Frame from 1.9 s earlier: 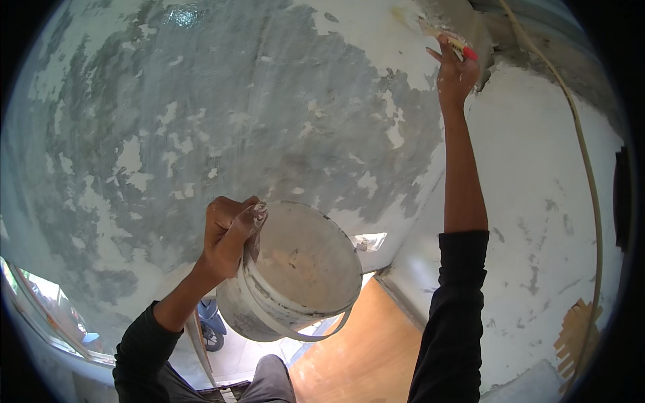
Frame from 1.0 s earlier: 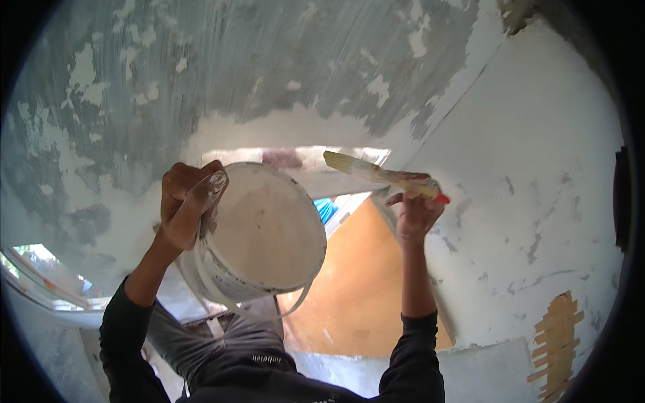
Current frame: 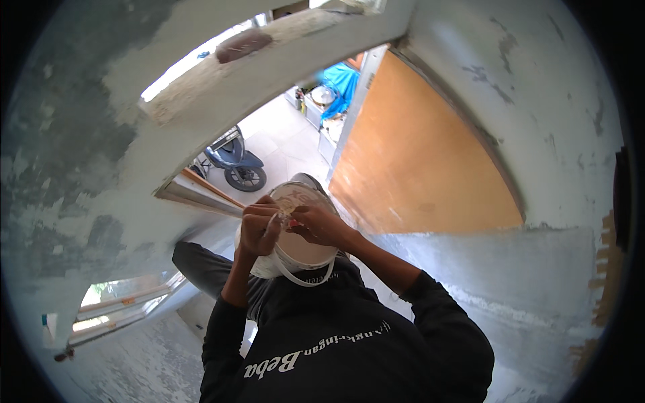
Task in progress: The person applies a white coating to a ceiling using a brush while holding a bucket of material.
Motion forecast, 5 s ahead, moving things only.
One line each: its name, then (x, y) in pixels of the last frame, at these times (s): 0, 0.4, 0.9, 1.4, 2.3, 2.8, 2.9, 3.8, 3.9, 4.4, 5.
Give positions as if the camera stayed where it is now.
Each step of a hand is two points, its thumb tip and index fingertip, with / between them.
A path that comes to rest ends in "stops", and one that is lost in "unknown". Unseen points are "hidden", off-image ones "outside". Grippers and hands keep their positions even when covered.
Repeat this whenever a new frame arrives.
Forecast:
white plastic bucket: (294, 232) (307, 235) (312, 237) (311, 237) (308, 233) (309, 233) (309, 234) (310, 238) (312, 239) (315, 241) (309, 234)
paintbrush with red-tipped handle: (292, 221) (297, 221) (299, 219) (308, 212) (317, 205) (318, 204) (322, 205) (310, 211) (308, 212) (311, 212) (315, 213)
left hand: (280, 215)/(273, 234) (291, 212)/(281, 229) (293, 213)/(284, 231) (295, 215)/(286, 234) (295, 214)/(284, 232) (296, 217)/(283, 233) (295, 217)/(282, 232) (308, 220)/(295, 236) (310, 222)/(303, 235) (319, 222)/(303, 238) (296, 219)/(285, 234)
right hand: (294, 230)/(294, 226) (298, 233)/(299, 228) (298, 229)/(302, 224) (308, 211)/(312, 209) (317, 205)/(321, 197) (323, 202)/(328, 201) (332, 196)/(330, 199) (305, 216)/(313, 216) (306, 218)/(310, 215) (303, 234)/(299, 222) (318, 206)/(316, 210)

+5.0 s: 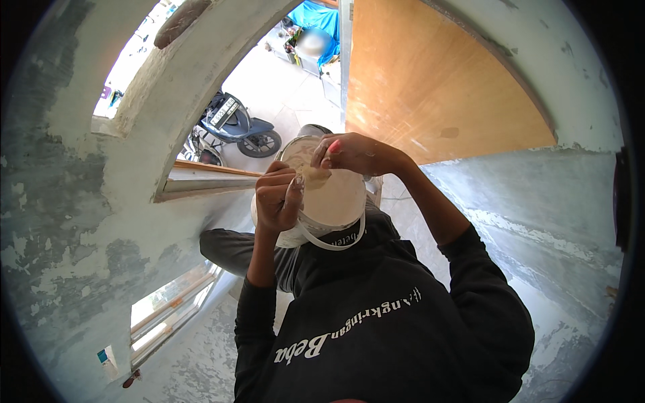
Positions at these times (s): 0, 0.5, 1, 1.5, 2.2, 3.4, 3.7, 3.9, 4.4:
white plastic bucket: (319, 193) (315, 196) (314, 195) (314, 194) (289, 158) hidden hidden hidden hidden
paintbrush with red-tipped handle: (322, 166) (330, 194) (327, 157) (329, 149) (336, 97) hidden hidden hidden hidden
left hand: (299, 180)/(293, 200) (303, 181)/(302, 198) (292, 189)/(288, 206) (292, 191)/(286, 209) (241, 150)/(248, 178) unknown
right hand: (323, 158)/(323, 162) (320, 182)/(319, 190) (325, 146)/(324, 152) (326, 136)/(332, 132) (380, 67)/(365, 81) unknown

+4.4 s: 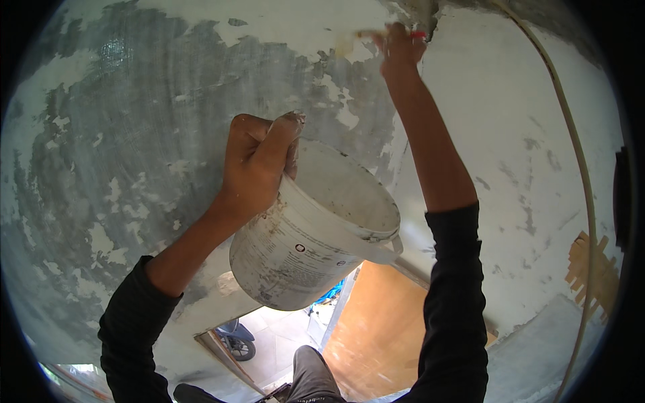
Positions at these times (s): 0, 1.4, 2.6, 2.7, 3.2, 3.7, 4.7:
white plastic bucket: (312, 227) (295, 252) (312, 269) (316, 269) (319, 270) (322, 271) (324, 293)
paintbrush with red-tipped handle: (375, 37) (383, 24) (383, 84) (393, 70) (381, 182) (386, 100) (380, 187)
left hand: (294, 115)/(285, 169) (264, 145)/(254, 203) (276, 184)/(272, 229) (280, 183)/(275, 231) (288, 192)/(280, 232) (296, 198)/(285, 238) (294, 245)/(288, 274)
right hand: (392, 23)/(391, 30) (410, 17)/(400, 26) (406, 77)/(396, 80) (421, 70)/(409, 70) (393, 175)/(391, 174) (402, 92)/(397, 99) (390, 180)/(387, 185)

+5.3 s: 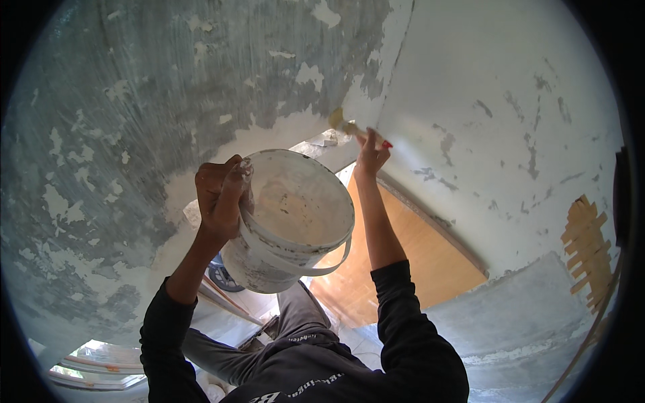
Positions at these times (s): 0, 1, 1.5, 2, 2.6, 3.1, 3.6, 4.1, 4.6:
white plastic bucket: (288, 220) (272, 229) (277, 238) (283, 235) (289, 284) (302, 300) (310, 306) (308, 305) (304, 306)
paintbrush with red-tipped handle: (357, 131) (363, 120) (366, 132) (346, 142) (331, 251) (317, 278) (302, 305) (298, 304) (299, 293)
left hand: (241, 167)/(237, 202) (219, 188)/(219, 217) (220, 200)/(221, 224) (231, 195)/(233, 224) (251, 262)/(254, 280) (274, 282)/(278, 300) (292, 308)/(292, 319) (290, 308)/(288, 318) (287, 308)/(285, 317)
right hand: (371, 129)/(369, 128) (382, 122)/(377, 123) (381, 130)/(377, 131) (364, 144)/(361, 144) (355, 241)/(349, 241) (330, 261)/(328, 262) (299, 307)/(303, 307) (299, 306)/(303, 306) (296, 298)/(300, 299)

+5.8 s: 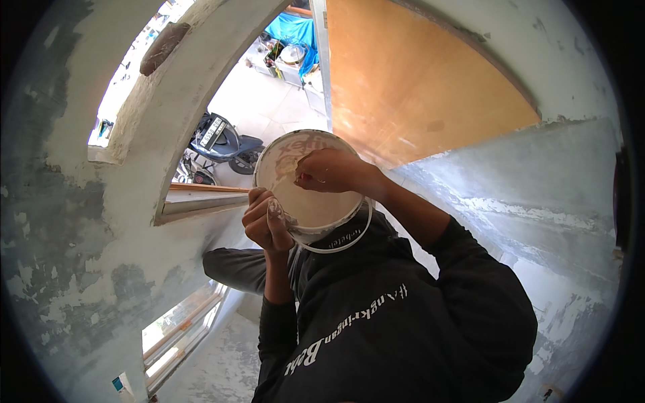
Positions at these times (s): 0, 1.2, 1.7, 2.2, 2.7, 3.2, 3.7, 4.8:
paintbrush with red-tipped handle: (299, 177) (298, 168) (294, 168) (296, 172) (298, 167) (298, 169) (311, 162) (332, 134)
left hand: (274, 204)/(285, 216) (279, 203)/(286, 214) (279, 204)/(286, 215) (280, 202)/(284, 216) (283, 201)/(288, 213) (286, 201)/(292, 210) (285, 201)/(292, 210) (299, 200)/(301, 212)
right hand: (299, 180)/(311, 177) (295, 172)/(308, 167) (296, 178)/(312, 175) (299, 178)/(313, 173) (297, 176)/(311, 172) (301, 179)/(314, 175) (302, 143)/(311, 151) (315, 123)/(338, 128)

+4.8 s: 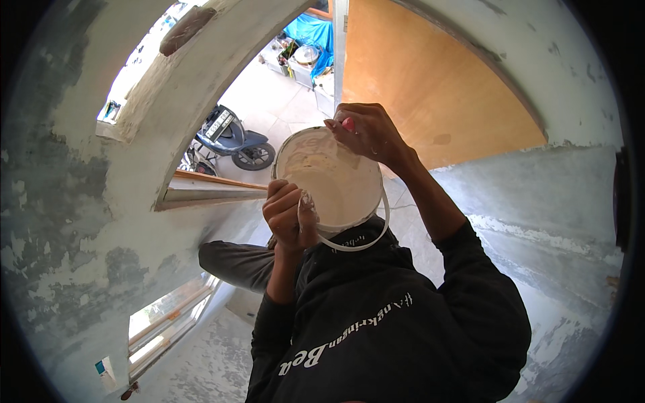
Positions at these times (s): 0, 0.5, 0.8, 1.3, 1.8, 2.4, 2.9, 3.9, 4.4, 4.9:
white plastic bucket: (328, 181) (333, 179) (332, 180) (338, 178) (334, 180) (340, 181) (337, 180) (333, 183) (327, 182) (316, 160)
paintbrush with red-tipped handle: (345, 136) (356, 132) (345, 137) (340, 133) (355, 138) (339, 138) (362, 160) (357, 164) (352, 160) (342, 135)
left hand: (307, 198)/(307, 211) (318, 195)/(314, 209) (318, 198)/(312, 211) (322, 193)/(320, 205) (320, 193)/(315, 210) (353, 194)/(342, 210) (342, 199)/(333, 212) (336, 207)/(328, 219) (306, 196)/(305, 209) (264, 165)/(268, 189)
right hand: (329, 124)/(350, 131) (344, 110)/(359, 122) (332, 127)/(351, 136) (327, 127)/(345, 135) (339, 111)/(354, 125) (329, 133)/(345, 139) (364, 122)/(360, 145) (326, 141)/(352, 154) (367, 106)/(365, 120) (374, 78)/(357, 94)

